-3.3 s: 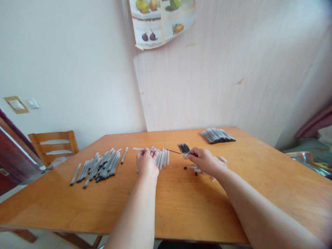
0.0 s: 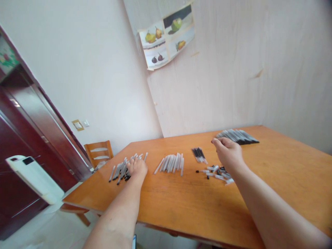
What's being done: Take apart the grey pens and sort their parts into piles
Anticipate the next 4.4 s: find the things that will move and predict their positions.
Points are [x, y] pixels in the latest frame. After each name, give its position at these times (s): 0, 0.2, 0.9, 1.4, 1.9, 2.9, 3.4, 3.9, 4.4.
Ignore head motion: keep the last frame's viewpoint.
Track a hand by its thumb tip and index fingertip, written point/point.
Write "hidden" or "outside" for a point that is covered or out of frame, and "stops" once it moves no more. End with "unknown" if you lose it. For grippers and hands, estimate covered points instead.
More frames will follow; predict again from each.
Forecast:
grey pen: [146, 157] [146, 157] [202, 152] [203, 152] [185, 153] [182, 153] stops
small black pen tip: hidden hidden hidden hidden hidden [189, 165] [192, 159] stops
left hand: [143, 163]/[142, 163] [143, 163]/[143, 163] [196, 160]/[195, 160] [205, 156]/[206, 159] [187, 153]/[189, 154] [182, 152]/[182, 151] stops

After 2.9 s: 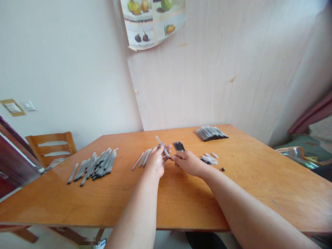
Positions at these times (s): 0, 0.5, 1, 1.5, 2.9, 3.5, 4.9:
grey pen: [163, 147] [164, 145] [164, 145] [164, 145] [164, 145] [163, 146] [155, 148]
small black pen tip: [171, 159] [174, 153] [175, 151] [174, 152] [175, 153] [175, 151] [179, 166]
left hand: [164, 146]/[164, 145] [168, 147]/[165, 145] [168, 145]/[165, 145] [167, 145]/[164, 146] [167, 144]/[164, 146] [167, 145]/[164, 146] [159, 146]/[158, 148]
right hand: [173, 158]/[177, 165] [175, 156]/[178, 161] [175, 153]/[175, 159] [175, 155]/[177, 160] [173, 154]/[176, 155] [174, 152]/[176, 157] [179, 163]/[180, 162]

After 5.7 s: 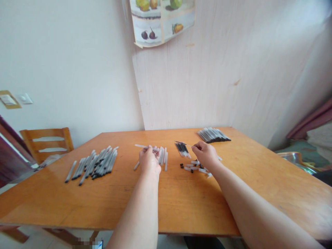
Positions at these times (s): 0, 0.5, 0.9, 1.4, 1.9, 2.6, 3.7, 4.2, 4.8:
grey pen: hidden hidden hidden hidden hidden hidden [158, 141] [191, 146] [178, 146]
black ink refill: [184, 144] [187, 151] hidden hidden hidden hidden hidden hidden hidden
translucent pen cap: hidden hidden hidden hidden hidden hidden [164, 134] [196, 140] [204, 134]
left hand: [151, 146]/[151, 147] [154, 147]/[155, 148] [154, 151]/[152, 148] [156, 156]/[154, 156] [154, 153]/[152, 153] [112, 165]/[109, 166] [153, 149]/[152, 149] [188, 153]/[189, 152] [177, 150]/[179, 154]
right hand: [194, 147]/[194, 151] [191, 153]/[194, 155] [191, 151]/[193, 154] [192, 147]/[193, 152] [192, 145]/[192, 150] [191, 146]/[192, 151] [195, 139]/[191, 143] [199, 134]/[195, 140] [205, 134]/[202, 138]

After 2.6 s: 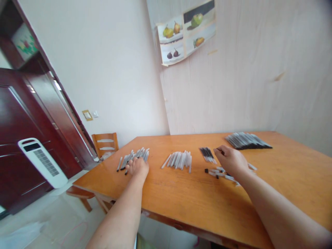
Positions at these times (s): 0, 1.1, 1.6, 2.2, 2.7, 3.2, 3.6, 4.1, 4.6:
grey pen: hidden [182, 144] [215, 150] [202, 149] [191, 149] stops
translucent pen cap: hidden [187, 138] [221, 145] [230, 139] hidden hidden hidden hidden hidden
left hand: [146, 162]/[143, 162] [178, 151]/[177, 150] [212, 157]/[213, 156] [201, 153]/[203, 157] [192, 149]/[196, 152] [192, 150]/[192, 150] stops
right hand: [216, 150]/[217, 155] [219, 143]/[216, 147] [224, 138]/[220, 144] [231, 138]/[229, 143] [221, 168]/[220, 167] [205, 158]/[207, 165] [199, 160]/[201, 165] [200, 159]/[202, 164] [201, 157]/[203, 163]

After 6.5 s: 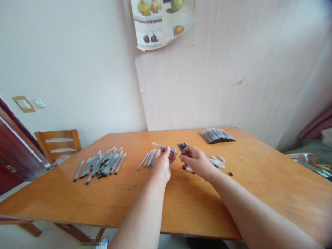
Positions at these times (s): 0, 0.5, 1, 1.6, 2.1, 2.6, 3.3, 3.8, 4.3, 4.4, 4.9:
grey pen: [164, 147] [164, 149] [154, 148] [157, 146] [174, 151] [176, 160] hidden hidden hidden hidden hidden
grey pen: [120, 163] [120, 163] [120, 163] [120, 163] [120, 163] [120, 163] [120, 163] [120, 163] [141, 153] [162, 149] [190, 149]
black ink refill: hidden hidden [180, 149] [192, 149] hidden hidden hidden hidden hidden hidden hidden
left hand: [170, 146]/[169, 150] [168, 146]/[168, 150] [160, 145]/[160, 149] [163, 146]/[162, 150] [174, 157]/[175, 159] [175, 164]/[174, 164] [171, 158]/[168, 156] [121, 170]/[117, 168] [134, 163]/[132, 163] [151, 160]/[151, 159] [188, 156]/[185, 153]
right hand: [180, 156]/[183, 156] [187, 150]/[186, 154] [191, 148]/[194, 153] [196, 151]/[198, 153] [203, 155]/[199, 155] [201, 153]/[199, 153] [200, 144]/[200, 148] [198, 144]/[198, 148] [193, 146]/[192, 149] [191, 144]/[188, 149] [198, 137]/[192, 143]

